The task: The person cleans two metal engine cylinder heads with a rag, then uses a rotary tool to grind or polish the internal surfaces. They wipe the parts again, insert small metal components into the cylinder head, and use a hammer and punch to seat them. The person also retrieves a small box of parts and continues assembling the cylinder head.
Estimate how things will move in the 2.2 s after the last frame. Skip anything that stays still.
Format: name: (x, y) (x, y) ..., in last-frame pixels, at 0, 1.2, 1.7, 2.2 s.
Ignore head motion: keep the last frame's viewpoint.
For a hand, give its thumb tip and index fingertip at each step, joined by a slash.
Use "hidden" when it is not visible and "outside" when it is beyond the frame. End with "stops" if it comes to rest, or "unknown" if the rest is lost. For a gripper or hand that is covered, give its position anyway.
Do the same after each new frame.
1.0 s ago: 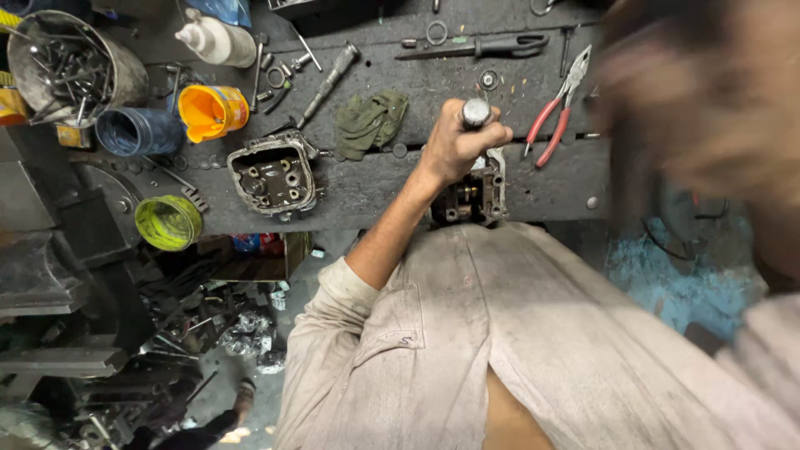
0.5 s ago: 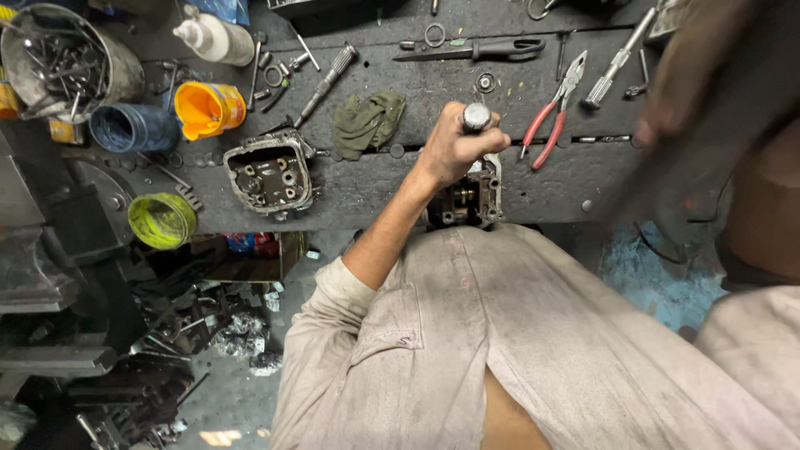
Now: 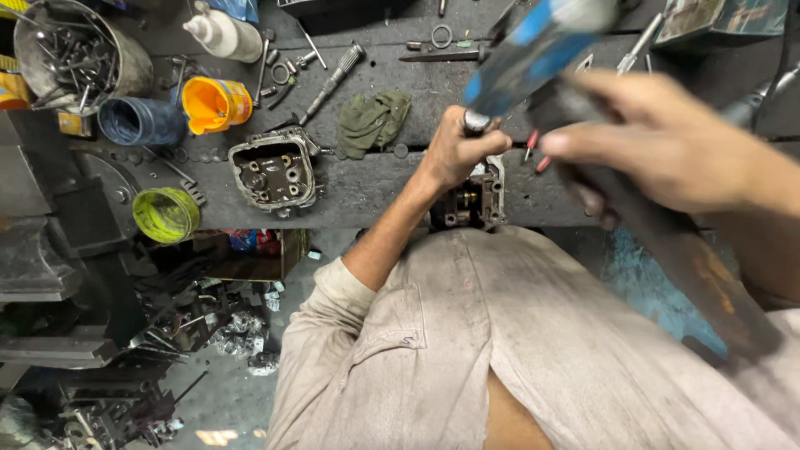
blue-headed hammer with wooden handle: (602, 162) (584, 196) (668, 121) (692, 158)
right hand: (562, 138)/(544, 130) (504, 140)/(510, 156) (614, 85)/(601, 94) (693, 76)/(651, 99)

